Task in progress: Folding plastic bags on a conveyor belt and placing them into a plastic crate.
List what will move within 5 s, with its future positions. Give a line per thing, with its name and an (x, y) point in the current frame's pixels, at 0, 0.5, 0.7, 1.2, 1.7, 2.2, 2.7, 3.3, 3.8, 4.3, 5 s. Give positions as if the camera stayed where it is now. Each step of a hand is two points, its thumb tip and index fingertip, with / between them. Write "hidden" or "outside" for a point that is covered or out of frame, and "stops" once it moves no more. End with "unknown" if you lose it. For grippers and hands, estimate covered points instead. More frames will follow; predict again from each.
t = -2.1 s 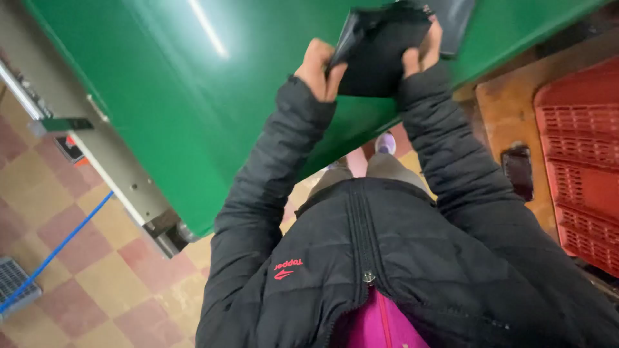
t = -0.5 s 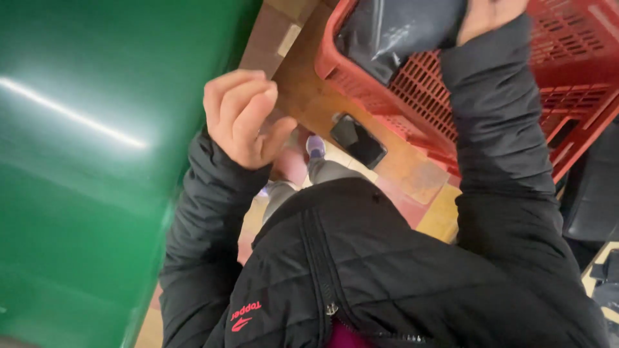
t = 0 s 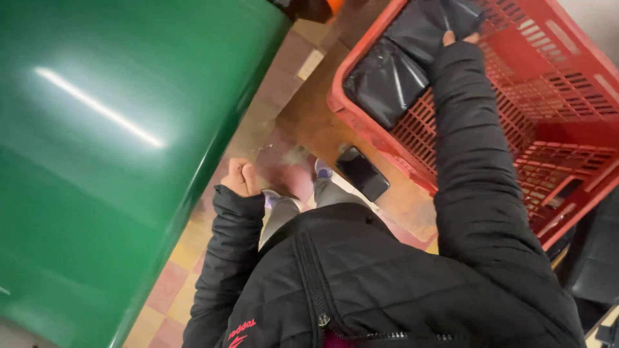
black plastic bag: (435, 25) (440, 126) (440, 126) (440, 126) (440, 126) hidden hidden hidden hidden hidden hidden
black plastic bag: hidden hidden (107, 103) (196, 106) (150, 150) (168, 153) (184, 142) (164, 170) (164, 152) (223, 122) (232, 105)
left hand: (252, 165)/(248, 165) (252, 197)/(250, 199) (261, 204)/(241, 191) (247, 192)/(235, 173) (217, 223)/(214, 217) (95, 171)/(96, 164) (108, 125)/(103, 123) (141, 164)/(164, 137) (178, 189)/(140, 175) (266, 167)/(261, 164) (209, 99)/(202, 104)
right hand: (445, 19)/(456, 3) (413, 25)/(415, 12) (305, 90)/(306, 71) (297, 77)/(322, 49) (293, 100)/(286, 83) (227, 77)/(215, 55) (171, 67)/(144, 28) (164, 105)/(155, 109) (254, 120)/(241, 118) (272, 169)/(250, 172) (294, 79)/(289, 84)

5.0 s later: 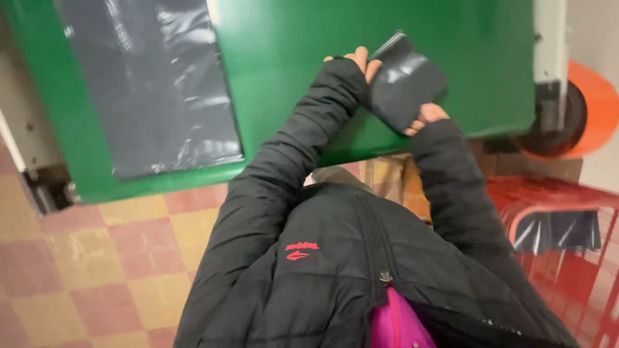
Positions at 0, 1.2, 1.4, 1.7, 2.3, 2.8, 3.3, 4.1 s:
black plastic bag: (406, 83) (426, 123) stops
black plastic bag: (155, 82) (266, 86) (268, 90) (271, 49) (272, 51) (242, 89) (239, 85) (268, 90)
left hand: (378, 64)/(362, 63) (232, 189)/(232, 182) (203, 107)/(201, 105) outside (241, 24)/(227, 9) (144, 71)/(184, 66) (196, 121)/(191, 106) (236, 84)/(243, 86)
right hand: (425, 104)/(414, 104) (339, 173)/(336, 160) (355, 108)/(358, 97) outside outside (274, 104)/(264, 101) (278, 108)/(269, 103) (283, 103)/(276, 94)

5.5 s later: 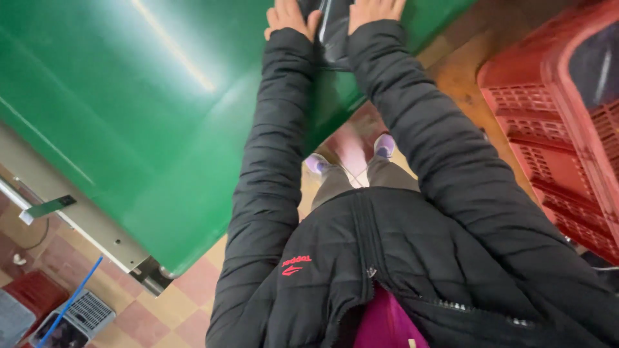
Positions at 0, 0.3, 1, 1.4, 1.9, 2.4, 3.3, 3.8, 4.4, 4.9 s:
black plastic bag: (334, 34) (334, 60) (566, 118) (522, 131) hidden hidden hidden hidden hidden hidden
black plastic bag: hidden hidden hidden hidden (240, 67) (337, 48) (283, 10) (289, 16) (260, 28) (259, 17)
left hand: (319, 12)/outside (305, 50)/(304, 31) (377, 133)/(373, 120) (348, 143)/(343, 134) (349, 159)/(344, 164) (333, 122)/(333, 104) (198, 2)/outside outside (195, 64)/(230, 37) (269, 91)/(250, 72)

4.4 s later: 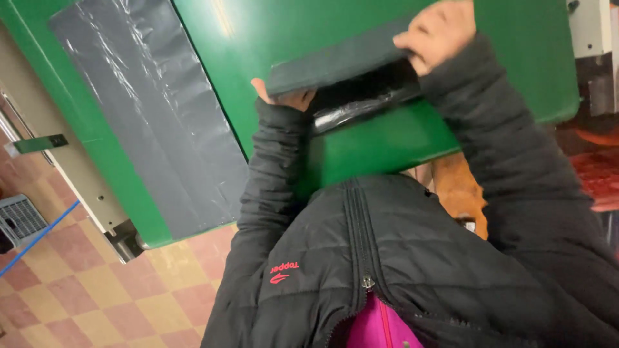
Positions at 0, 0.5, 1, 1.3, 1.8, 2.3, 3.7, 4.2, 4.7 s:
black plastic bag: (348, 75) (363, 72) (391, 69) (401, 60) (404, 63) (413, 46) (373, 129) stops
black plastic bag: (150, 111) (150, 111) (150, 111) (150, 111) (150, 111) (150, 111) (234, 158) (246, 94) (235, 93)
left hand: (252, 80)/(295, 62) (331, 132)/(321, 112) (362, 131)/(360, 127) (354, 70)/(362, 77) (371, 50)/(358, 54) (374, 57)/(366, 47) (200, 191)/(196, 187) (166, 69)/(156, 69) (182, 75)/(215, 65)
right hand: (409, 47)/(402, 38) (412, 74)/(407, 68) (377, 134)/(361, 113) (409, 102)/(401, 90) (423, 78)/(434, 72) (375, 55)/(370, 32) (327, 133)/(324, 123) unknown

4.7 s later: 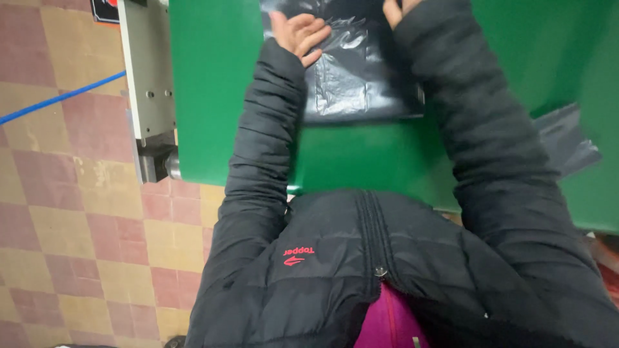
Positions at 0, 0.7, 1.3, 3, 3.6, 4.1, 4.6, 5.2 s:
black plastic bag: (353, 58) (341, 62) (403, 50) (609, 66) (558, 181) (565, 157) hidden hidden
black plastic bag: hidden hidden hidden hidden hidden outside (502, 52) (491, 22)
left hand: (282, 12)/(317, 16) (285, 102)/(285, 90) (344, 45)/(355, 56) (576, 60)/outside (563, 183)/(586, 168) (455, 158)/(447, 152) (427, 129)/(437, 95) (454, 127)/(463, 119)
right hand: (392, 30)/(395, 14) (375, 87)/(374, 79) (393, 95)/(385, 79) (604, 76)/outside (552, 192)/(566, 186) (615, 218)/(608, 216) (523, 83)/(555, 72) (522, 122)/(522, 111)

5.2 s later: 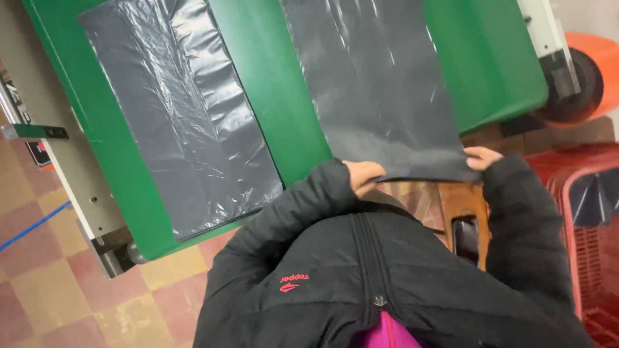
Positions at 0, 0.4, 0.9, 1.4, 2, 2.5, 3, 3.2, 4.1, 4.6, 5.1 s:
black plastic bag: (377, 87) (389, 52) (393, 33) (381, 50) (418, 54) (437, 53) (435, 51) (456, 68) stops
black plastic bag: (179, 114) (179, 114) (179, 114) (179, 114) (179, 114) (179, 114) (179, 114) (179, 114) (329, 104) (314, 81) (325, 77)
left hand: (375, 182)/(380, 172) (326, 41)/(324, 33) outside (330, 44)/(351, 43) (370, 109)/(368, 91) (399, 48)/(394, 69) (405, 52)/(382, 51) (394, 101)/(370, 82) (290, 211)/(287, 203) (231, 54)/(229, 36) (275, 49)/(267, 40)
right hand: (466, 150)/(466, 139) (511, 0)/(476, 20) unknown

